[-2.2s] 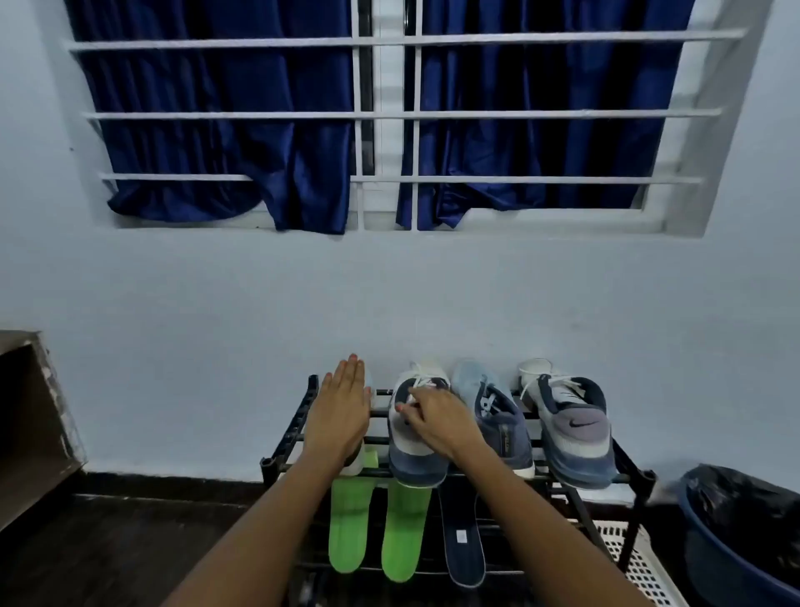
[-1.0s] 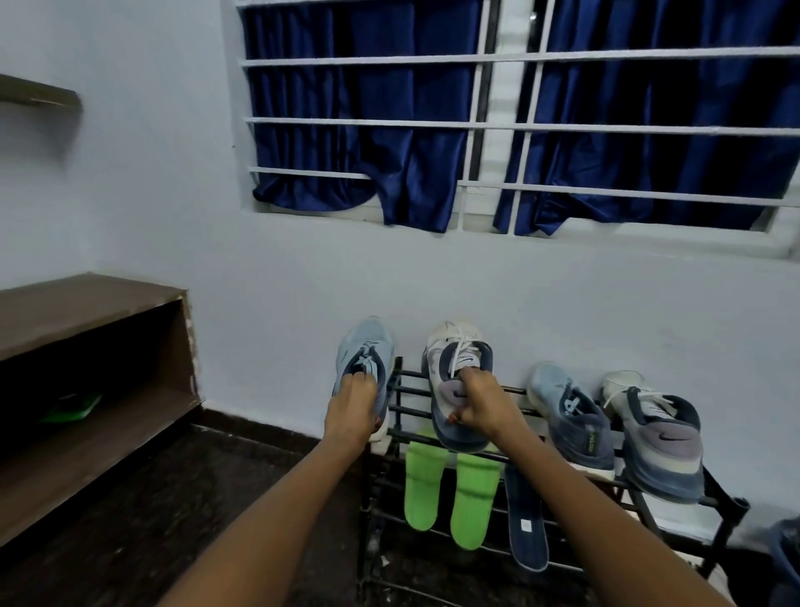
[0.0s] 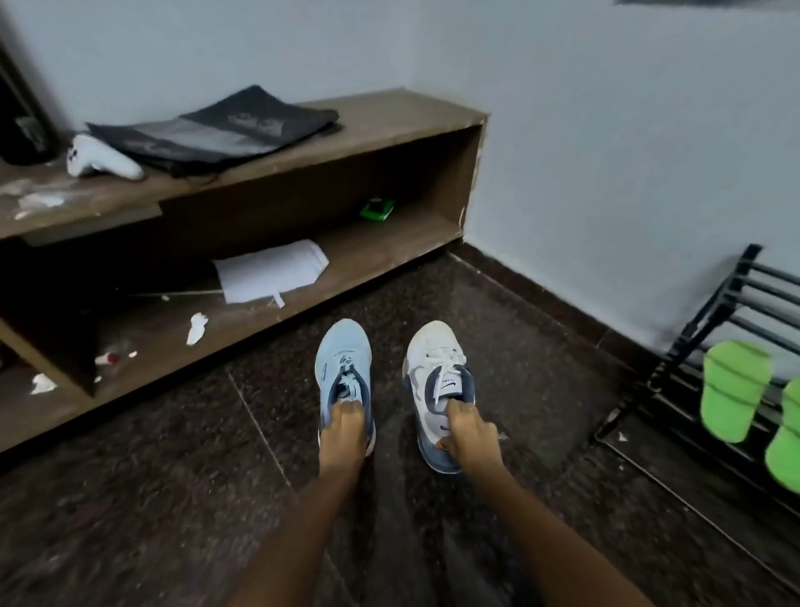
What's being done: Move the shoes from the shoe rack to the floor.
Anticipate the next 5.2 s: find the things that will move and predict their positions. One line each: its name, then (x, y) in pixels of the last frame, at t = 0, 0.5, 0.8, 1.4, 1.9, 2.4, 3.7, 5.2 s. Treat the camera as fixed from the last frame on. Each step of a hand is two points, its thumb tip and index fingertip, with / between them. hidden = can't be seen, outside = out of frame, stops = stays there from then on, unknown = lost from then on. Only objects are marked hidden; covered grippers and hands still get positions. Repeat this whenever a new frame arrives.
light blue sneaker: (345, 382) (348, 448) (350, 456) (359, 456) stops
white and navy sneaker: (439, 390) (408, 441) (415, 448) (424, 448) stops
light blue sneaker: outside outside outside outside outside outside outside (474, 397)
white and navy sneaker: outside outside outside outside outside outside outside (542, 397)
left hand: (364, 421)/(356, 401) (361, 500)/(355, 471) (369, 510)/(359, 481) (388, 518)/(382, 494) (619, 409)/(624, 372) outside outside (495, 438)/(492, 426)
right hand: (447, 428)/(450, 406) (410, 550)/(416, 508) (411, 544)/(418, 515) (440, 470)/(441, 455) (667, 426)/(690, 402) outside outside (550, 442)/(556, 426)

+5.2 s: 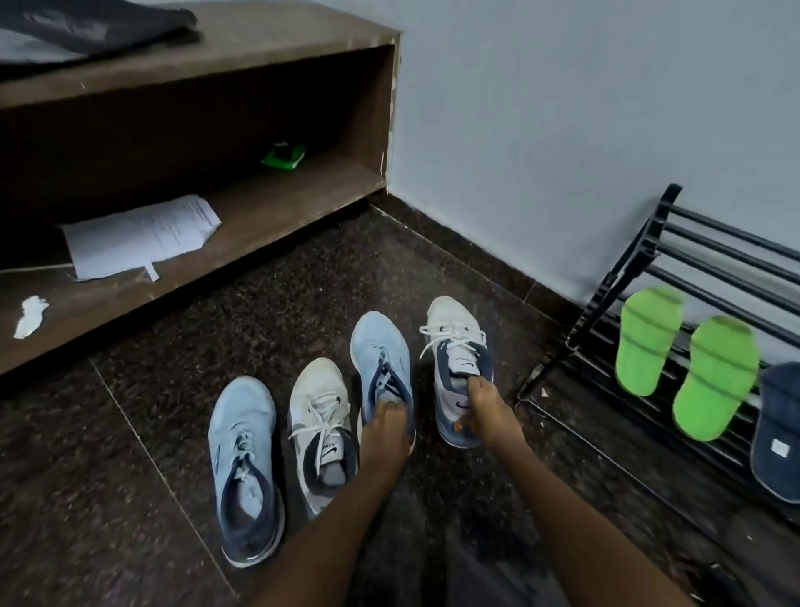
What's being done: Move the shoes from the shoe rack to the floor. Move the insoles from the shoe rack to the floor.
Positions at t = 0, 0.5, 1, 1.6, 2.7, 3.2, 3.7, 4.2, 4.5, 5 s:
light blue sneaker: (382, 373) (380, 394) (379, 412) (356, 405) stops
white and navy sneaker: (458, 365) (455, 403) (455, 405) (451, 392) stops
green insole: (648, 339) (648, 339) (648, 339) (648, 339) (648, 343) (647, 352) (608, 446) (537, 513) (521, 514) (520, 527)
green insole: (715, 377) (715, 377) (715, 377) (715, 377) (712, 383) (725, 400) (710, 492) (603, 569) (585, 579) (573, 575)
right hand: (464, 415)/(470, 398) (466, 449)/(464, 427) (467, 448)/(462, 439) (583, 403)/(582, 400) (713, 399)/(718, 404) (728, 425)/(735, 421) (709, 531)/(728, 522) (603, 602)/(615, 596) outside outside

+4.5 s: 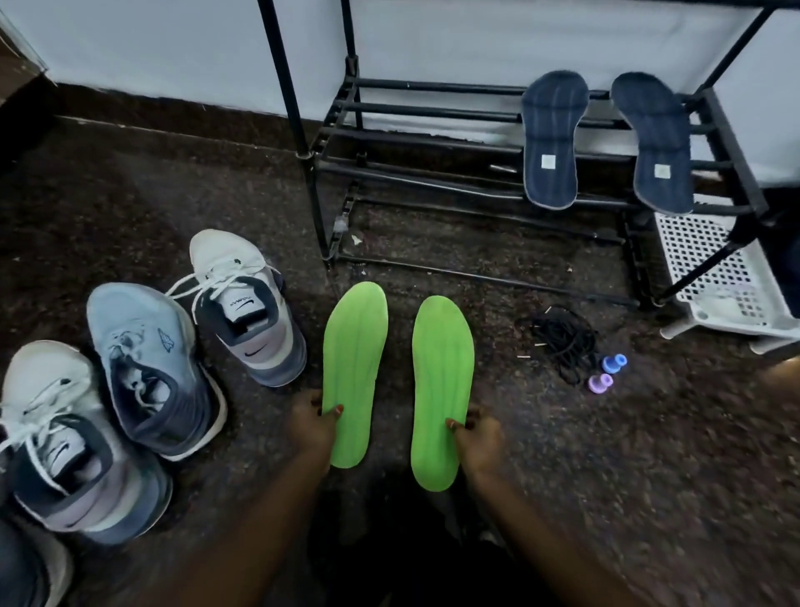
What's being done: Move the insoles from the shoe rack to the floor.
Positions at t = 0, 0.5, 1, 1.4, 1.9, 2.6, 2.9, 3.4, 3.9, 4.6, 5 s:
navy insole: (552, 139) (552, 139) (552, 139) (549, 139) (545, 143) (521, 298) (513, 426) (493, 445) (489, 443) (487, 436) (487, 436)
navy insole: (658, 141) (658, 141) (658, 141) (657, 143) (662, 144) (655, 325) (603, 452) (577, 497) (569, 493) (560, 459) (560, 459)
left hand: (336, 410)/(326, 402) (328, 424)/(315, 416) (449, 211)/(456, 211) (525, 151)/(496, 144) (533, 164)/(523, 146) (505, 337)/(510, 311) (496, 457)/(502, 431) (479, 487)/(481, 476) (477, 482)/(476, 456) (622, 362)/(626, 330) (675, 324)/(684, 296)
right hand: (451, 423)/(463, 413) (463, 419)/(475, 418) (700, 199)/(685, 203) (667, 162)/(680, 178) (670, 163)/(681, 156) (665, 367)/(669, 351) (618, 493)/(621, 476) (588, 544)/(592, 534) (583, 533)/(593, 535) (783, 431)/(777, 436) outside/(785, 342)

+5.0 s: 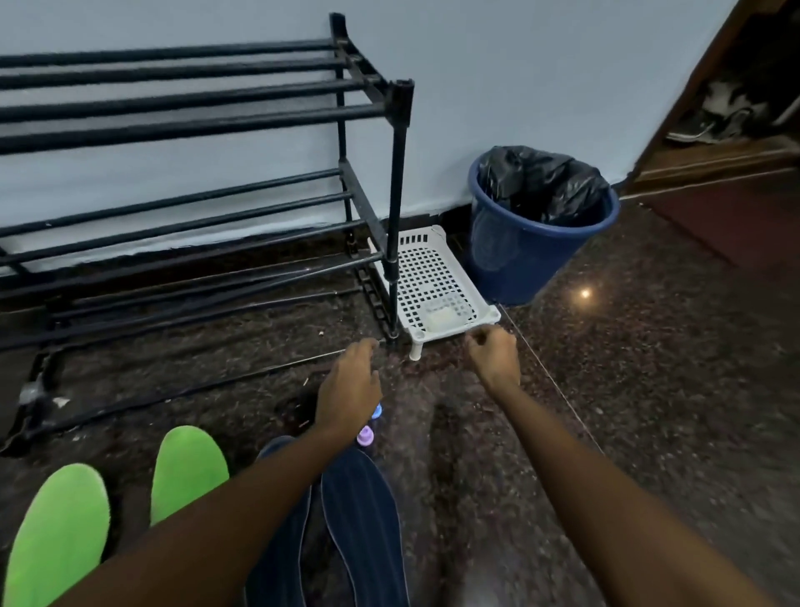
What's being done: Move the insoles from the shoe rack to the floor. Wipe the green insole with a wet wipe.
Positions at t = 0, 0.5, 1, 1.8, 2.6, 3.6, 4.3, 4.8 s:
green insole: (56, 538) (56, 538) (56, 538) (56, 538) (56, 538) (56, 538) (56, 538) outside
white wet wipe: (440, 318) (440, 318) (436, 320) (444, 312) (437, 314) outside (60, 606) (85, 558)
left hand: (369, 368)/(372, 338) (426, 331)/(428, 303) (432, 332)/(426, 305) (433, 331)/(426, 304) (421, 318)/(422, 303) outside (42, 586)/(49, 583) outside/(21, 577)
right hand: (472, 335)/(468, 337) (444, 310)/(441, 309) (441, 309)/(441, 305) (453, 303)/(449, 307) (448, 310)/(452, 314) outside (75, 595)/(84, 570) (89, 559)/(108, 546)

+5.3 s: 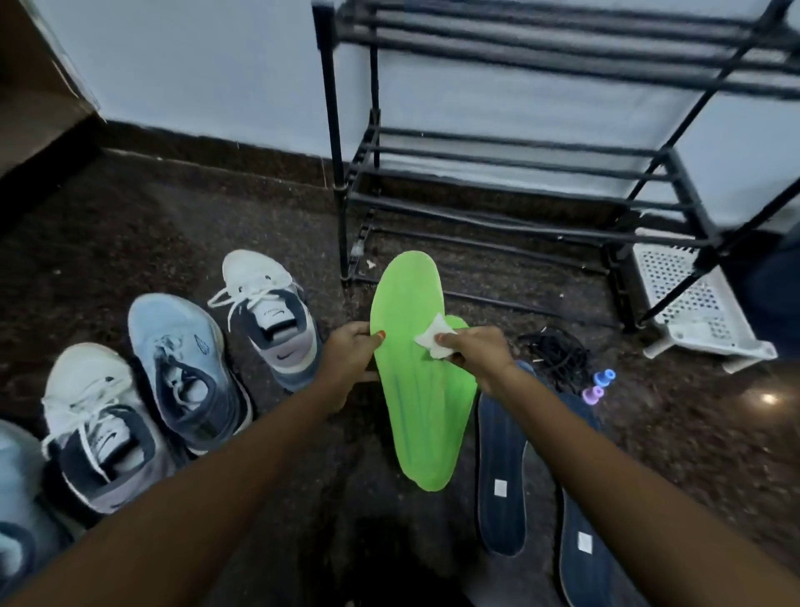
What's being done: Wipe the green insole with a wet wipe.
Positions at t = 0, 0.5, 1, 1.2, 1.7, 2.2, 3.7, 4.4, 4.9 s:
green insole: (414, 365) (548, 314) (784, 481) (750, 487) (666, 483) (592, 421) (632, 467) (632, 456) (600, 444)
white wet wipe: (435, 335) (640, 222) hidden hidden (768, 102) (609, 143) outside outside (747, 205)
left hand: (380, 331)/(384, 330) (519, 78)/(578, 146) unknown
right hand: (434, 344)/(445, 346) (630, 234)/(643, 239) outside unknown

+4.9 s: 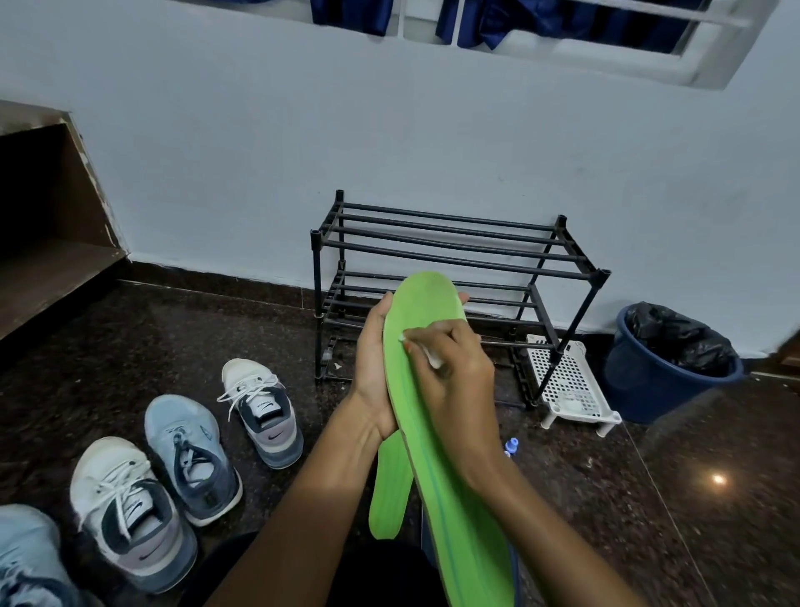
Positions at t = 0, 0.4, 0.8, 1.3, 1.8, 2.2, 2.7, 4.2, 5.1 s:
green insole: (445, 444) (444, 444) (446, 446) (448, 449) (439, 449) (433, 447) (435, 458) (431, 452) (425, 449)
white wet wipe: (428, 353) (424, 343) (443, 315) (440, 327) (445, 316) (440, 324) (437, 321) (437, 302) (401, 358)
left hand: (392, 298)/(453, 307) (397, 297)/(458, 307) (404, 302)/(460, 316) (402, 301)/(464, 314) (397, 303)/(449, 324) (391, 300)/(446, 316) (393, 311)/(442, 330) (393, 303)/(433, 322) (371, 296)/(446, 314)
right hand: (411, 341)/(403, 331) (407, 329)/(398, 322) (427, 306)/(419, 298) (424, 317)/(415, 309) (428, 308)/(429, 292) (418, 310)/(414, 301) (416, 308)/(409, 299) (414, 288)/(410, 280) (374, 346)/(363, 338)

